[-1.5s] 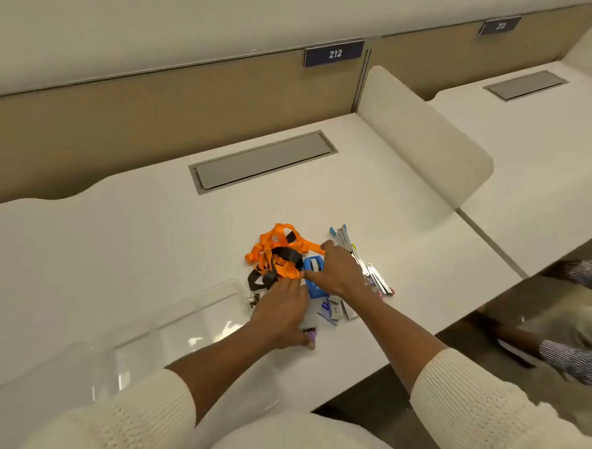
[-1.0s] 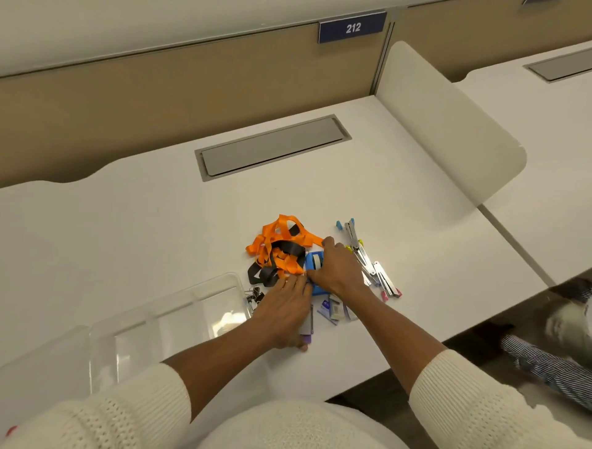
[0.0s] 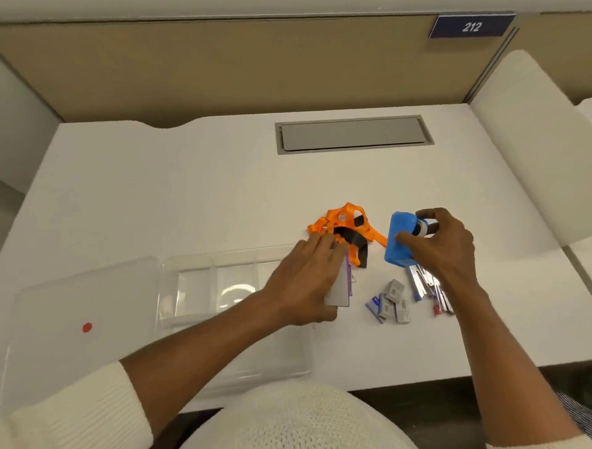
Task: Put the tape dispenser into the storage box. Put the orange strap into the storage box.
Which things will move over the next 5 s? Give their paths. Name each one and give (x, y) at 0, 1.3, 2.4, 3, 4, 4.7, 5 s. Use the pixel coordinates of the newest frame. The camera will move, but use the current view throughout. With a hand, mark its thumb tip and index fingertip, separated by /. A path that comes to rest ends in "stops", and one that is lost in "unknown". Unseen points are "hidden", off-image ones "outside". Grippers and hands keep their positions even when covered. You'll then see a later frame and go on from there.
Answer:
blue tape dispenser: (405, 238) (275, 283) (280, 284) stops
flat grey and purple case: (339, 282) (240, 292) hidden (224, 288) stops
orange and black straps: (347, 231) (347, 231) (348, 233) (315, 194) (182, 275) (184, 283) (184, 284)
left hand: (340, 311)/(346, 248) (243, 312)/(241, 273) (334, 252)/(343, 220) (306, 204)/(304, 190) (180, 290)/(176, 271) (170, 301)/(177, 294) (173, 293)/(172, 287)
right hand: (400, 236)/(416, 216) (272, 270)/(285, 259) (339, 250)/(356, 220) (316, 203)/(324, 197) (176, 288)/(185, 266) (192, 286)/(188, 289) (205, 269)/(196, 265)

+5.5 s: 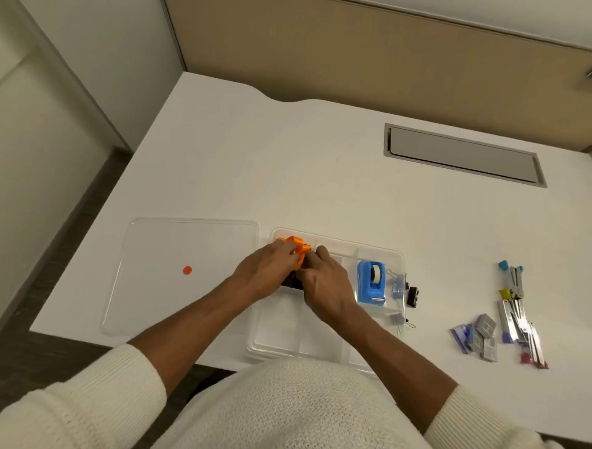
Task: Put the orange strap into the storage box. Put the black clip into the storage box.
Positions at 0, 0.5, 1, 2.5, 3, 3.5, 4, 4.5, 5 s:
bunch of black binder clips: (412, 295) (412, 295) (412, 295) (433, 306) (403, 303) (435, 298) stops
left hand: (294, 258)/(292, 267) (290, 271)/(299, 253) (291, 278)/(297, 264) (397, 291)/(421, 267) (402, 289)/(414, 281) (402, 271)/(409, 273) (387, 294)/(411, 272) (410, 279)/(419, 283) (416, 297)/(416, 282)
right hand: (301, 287)/(299, 276) (307, 293)/(288, 277) (319, 293)/(306, 277) (417, 319)/(430, 294) (403, 308)/(410, 300) (437, 310)/(442, 304) (437, 308)/(443, 304) (441, 307)/(443, 303) (435, 306)/(443, 303)

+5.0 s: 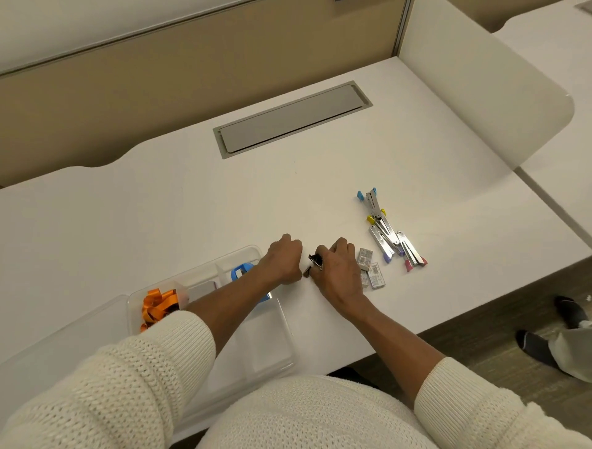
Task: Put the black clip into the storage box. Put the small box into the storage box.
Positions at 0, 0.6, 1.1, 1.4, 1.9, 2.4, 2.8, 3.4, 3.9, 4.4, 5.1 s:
bunch of black binder clips: (316, 260) (333, 254) (344, 242) (305, 255) (180, 350) (172, 371) hidden hidden hidden (178, 360) (178, 360)
small bunch of black binder clips: hidden hidden (298, 260) (249, 272) (160, 389) (163, 398) hidden hidden hidden (170, 389) (170, 389)
black binder clip: hidden (310, 274) (308, 274) (308, 274) (308, 274) (308, 274) (305, 272) (301, 269) (297, 266) (146, 386) hidden
black binder clip: hidden hidden (323, 269) (323, 269) (323, 269) (323, 269) (323, 269) (323, 267) (318, 255) (180, 350) hidden
left hand: (298, 271)/(294, 257) (299, 273)/(295, 262) (297, 254)/(296, 254) (248, 262)/(250, 253) (158, 398)/(157, 379) (140, 399)/(149, 376) (225, 313)/(219, 307) (304, 274)/(307, 266) (283, 267)/(284, 263) (162, 378)/(143, 380) (210, 333)/(203, 327)
right hand: (315, 269)/(321, 262) (328, 268)/(322, 258) (322, 250)/(329, 248) (283, 262)/(287, 260) (150, 365)/(155, 355) (154, 377)/(150, 359) (256, 293)/(250, 290) (327, 277)/(324, 268) (317, 262)/(318, 256) (176, 354)/(179, 343) (231, 319)/(232, 304)

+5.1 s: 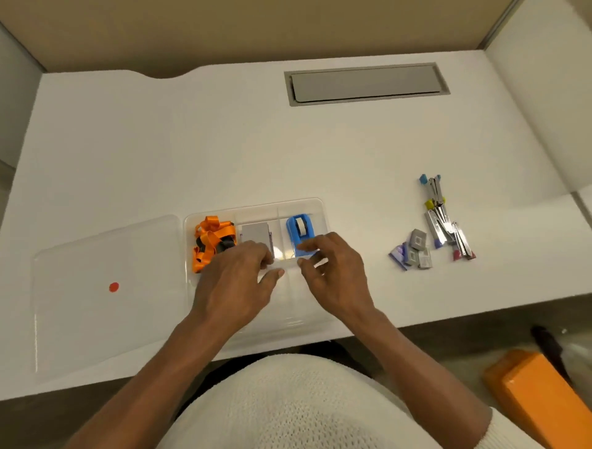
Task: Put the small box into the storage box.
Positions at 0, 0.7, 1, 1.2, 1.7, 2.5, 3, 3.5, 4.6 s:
small grey and purple staple boxes: (412, 252) (412, 252) (423, 253) (423, 255) (420, 248) (275, 287) (264, 297) (261, 293) (267, 300)
left hand: (287, 266)/(276, 259) (416, 277)/(413, 239) (414, 266)/(409, 240) (405, 258)/(408, 242) (390, 250)/(392, 244) (257, 321)/(267, 287) (255, 319)/(254, 288) (243, 322)/(243, 302) (255, 315)/(248, 299)
right hand: (304, 259)/(306, 246) (427, 270)/(420, 230) (420, 270)/(418, 238) (422, 270)/(421, 251) (406, 255)/(408, 244) (268, 304)/(262, 274) (268, 320)/(267, 283) (266, 323)/(267, 305) (270, 308)/(283, 311)

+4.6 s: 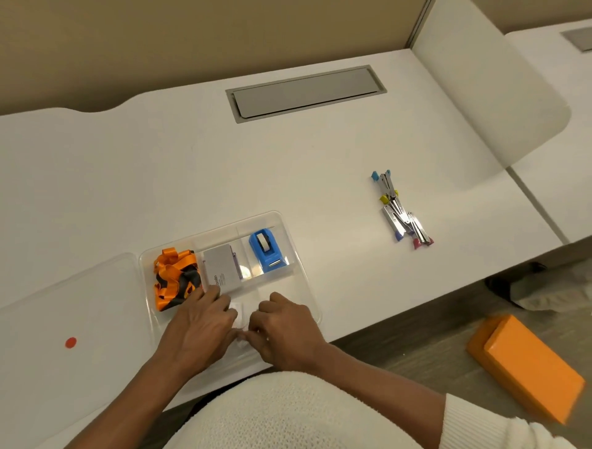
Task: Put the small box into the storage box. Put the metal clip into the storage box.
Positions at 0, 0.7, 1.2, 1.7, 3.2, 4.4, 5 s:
metal staplers with pink and purple tips: (409, 227) (409, 227) (394, 216) (389, 216) (353, 221) (274, 289) (285, 310)
metal staplers with blue and yellow tips: (386, 188) (386, 188) (391, 195) (382, 181) (325, 202) (213, 279) (245, 287)
left hand: (229, 341)/(219, 326) (365, 234)/(351, 229) (367, 196)/(397, 173) (379, 181)/(378, 176) (338, 192)/(338, 210) (204, 268)/(201, 283) (238, 278)/(227, 287)
right hand: (242, 332)/(256, 331) (381, 235)/(410, 222) (388, 215)/(408, 205) (391, 215)/(404, 218) (347, 230)/(347, 202) (260, 296)/(270, 278) (266, 279)/(264, 269)

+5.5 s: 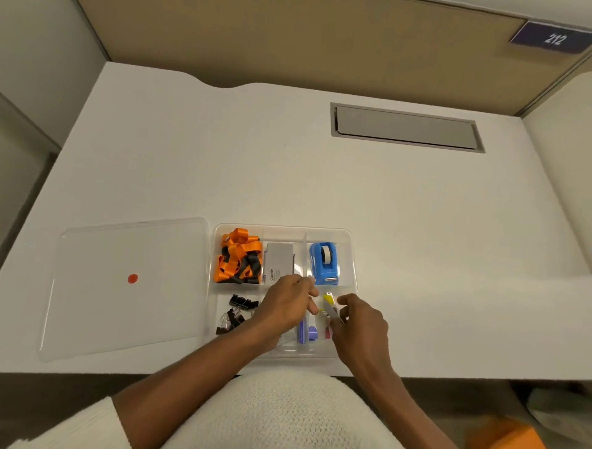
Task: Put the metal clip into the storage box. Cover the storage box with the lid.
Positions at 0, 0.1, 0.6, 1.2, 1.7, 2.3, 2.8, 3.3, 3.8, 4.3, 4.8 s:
metal staplers with blue and yellow tips: (324, 305) (319, 306) (320, 327) (332, 320) stops
clear plastic lid with red dot: (132, 279) (132, 279) (132, 279) (132, 279) (132, 279) (132, 279) (130, 279) (131, 275) (83, 256) (218, 243) (285, 275)
left hand: (307, 279)/(316, 292) (313, 295)/(318, 306) (340, 307)/(320, 305) (333, 305)/(327, 308) (241, 314)/(231, 304) (216, 325)/(213, 327) (62, 298)/(33, 299) (76, 278)/(41, 288) (17, 251)/outside (156, 239)/(129, 242) (238, 275)/(206, 270)
right hand: (329, 314)/(339, 298) (323, 324)/(329, 305) (360, 316)/(357, 311) (350, 326)/(355, 309) (302, 298)/(300, 268) (226, 282)/(237, 274) (145, 261)/(174, 233) (133, 270)/(178, 234) (92, 224)/(145, 201) (248, 213)/(286, 197) (323, 260)/(353, 238)

